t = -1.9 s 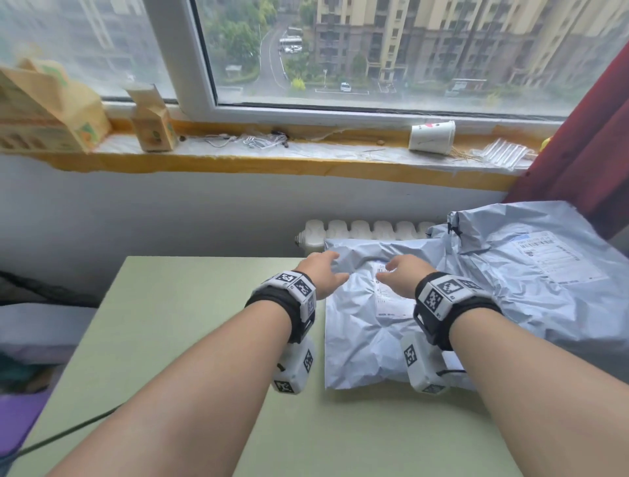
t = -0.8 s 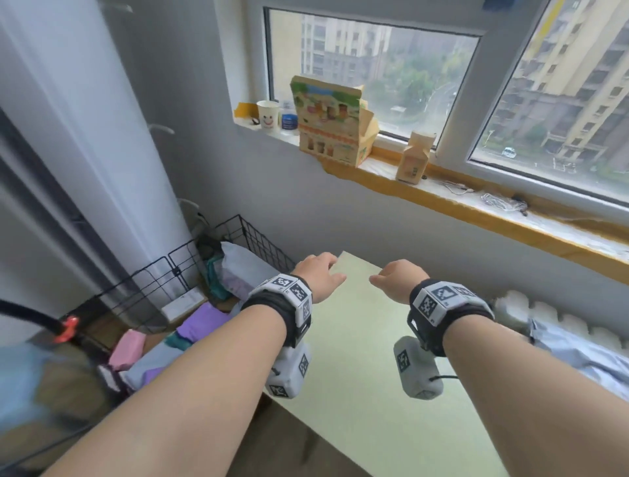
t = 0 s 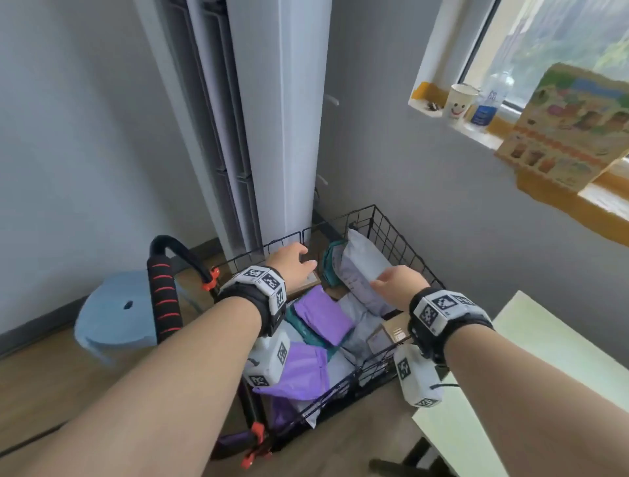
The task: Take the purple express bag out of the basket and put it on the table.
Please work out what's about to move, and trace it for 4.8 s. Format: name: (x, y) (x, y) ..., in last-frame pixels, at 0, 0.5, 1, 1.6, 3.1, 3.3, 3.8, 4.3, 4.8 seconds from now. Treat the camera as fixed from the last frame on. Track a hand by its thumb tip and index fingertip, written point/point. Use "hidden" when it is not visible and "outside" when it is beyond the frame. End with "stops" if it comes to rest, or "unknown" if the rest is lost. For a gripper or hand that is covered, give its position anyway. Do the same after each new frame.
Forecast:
small purple express bag: (323, 314) (323, 314) (323, 314) (314, 309) (345, 278) (355, 274) (461, 288) outside outside
left hand: (313, 260)/(304, 250) (287, 271)/(281, 263) (285, 266)/(280, 264) (272, 306)/(269, 307) (309, 275)/(306, 269) (322, 265)/(317, 256) (430, 277)/(428, 258) outside outside
right hand: (370, 280)/(379, 289) (339, 282)/(346, 290) (329, 269)/(333, 277) (305, 301)/(306, 297) (361, 259)/(353, 259) (383, 248)/(375, 247) (533, 274)/(527, 266) outside outside

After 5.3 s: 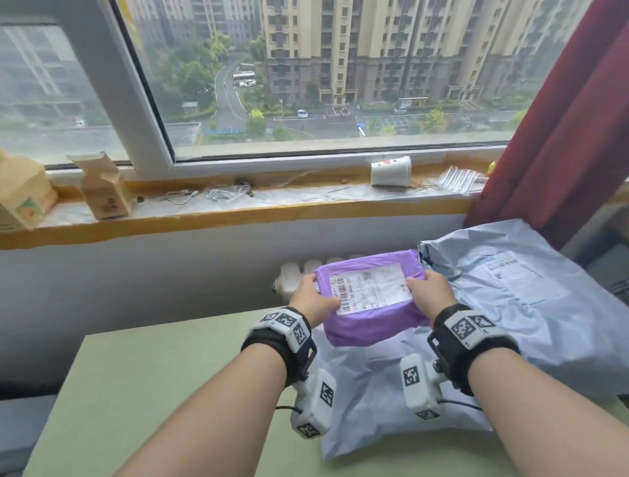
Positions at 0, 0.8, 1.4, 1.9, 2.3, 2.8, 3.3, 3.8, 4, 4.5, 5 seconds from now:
left hand: (340, 301)/(321, 282) (351, 312)/(342, 281) (355, 317)/(341, 280) (322, 300)/(311, 270) (248, 311)/(236, 291) (50, 367)/(31, 341) outside outside outside outside outside
right hand: (411, 281)/(407, 286) (370, 312)/(372, 288) (372, 308)/(377, 287) (355, 282)/(361, 266) (284, 287)/(294, 270) (100, 326)/(129, 300) outside outside outside outside outside

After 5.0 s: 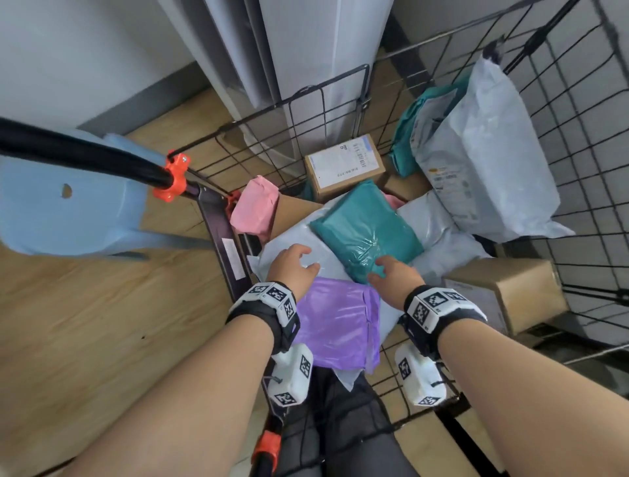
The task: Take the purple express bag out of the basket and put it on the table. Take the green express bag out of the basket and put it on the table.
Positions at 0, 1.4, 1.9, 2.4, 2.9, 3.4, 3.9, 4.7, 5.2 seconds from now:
larger purple express bag: (336, 323) (440, 288) hidden hidden hidden hidden hidden hidden hidden
left hand: (316, 264)/(308, 252) (344, 266)/(375, 223) outside unknown
right hand: (368, 274)/(375, 262) (518, 241)/(503, 242) outside unknown

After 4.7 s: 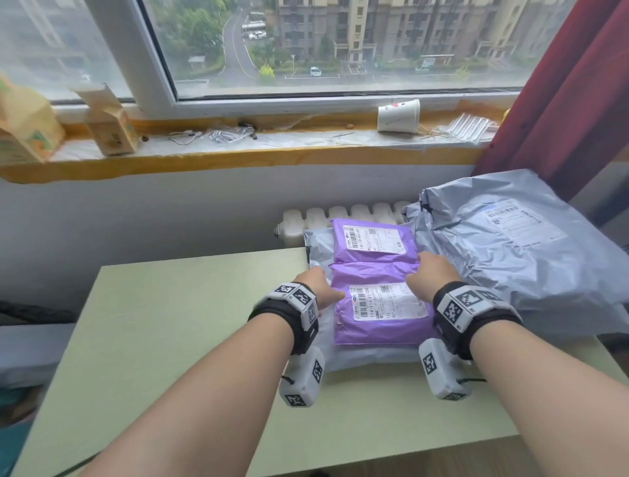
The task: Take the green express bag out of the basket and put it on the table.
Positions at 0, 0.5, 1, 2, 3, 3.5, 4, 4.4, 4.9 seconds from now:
larger purple express bag: (381, 303) (365, 302) stops
green express bag: (10, 445) (10, 445) (10, 445) (10, 445) (10, 445) (10, 445) (10, 445) outside outside
left hand: (344, 295)/(323, 279) (280, 283)/(270, 273) (179, 291)/(178, 282) outside outside outside outside outside outside
right hand: (418, 275)/(419, 263) (358, 259)/(358, 248) (271, 258)/(268, 250) outside outside outside outside outside/(6, 456) outside

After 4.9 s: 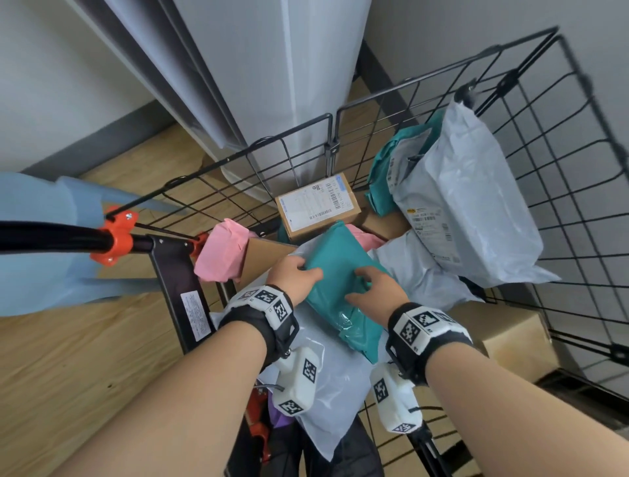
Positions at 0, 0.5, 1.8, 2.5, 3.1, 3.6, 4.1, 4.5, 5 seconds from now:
green express bag: (346, 285) (371, 253) hidden hidden hidden hidden outside outside hidden
left hand: (320, 274)/(308, 280) (344, 258)/(322, 207) unknown
right hand: (348, 297)/(354, 271) (379, 336)/(396, 265) unknown

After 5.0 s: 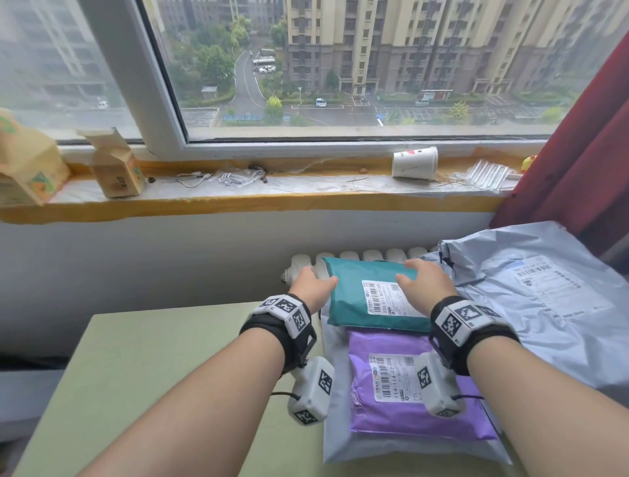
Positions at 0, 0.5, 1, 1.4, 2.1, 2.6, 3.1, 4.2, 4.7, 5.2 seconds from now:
left hand: (332, 276)/(312, 269) (256, 274)/(248, 269) (86, 311)/(95, 303) outside outside outside outside outside outside outside
right hand: (400, 274)/(405, 262) (331, 261)/(337, 251) (185, 274)/(199, 265) outside/(26, 309) outside outside outside outside outside outside

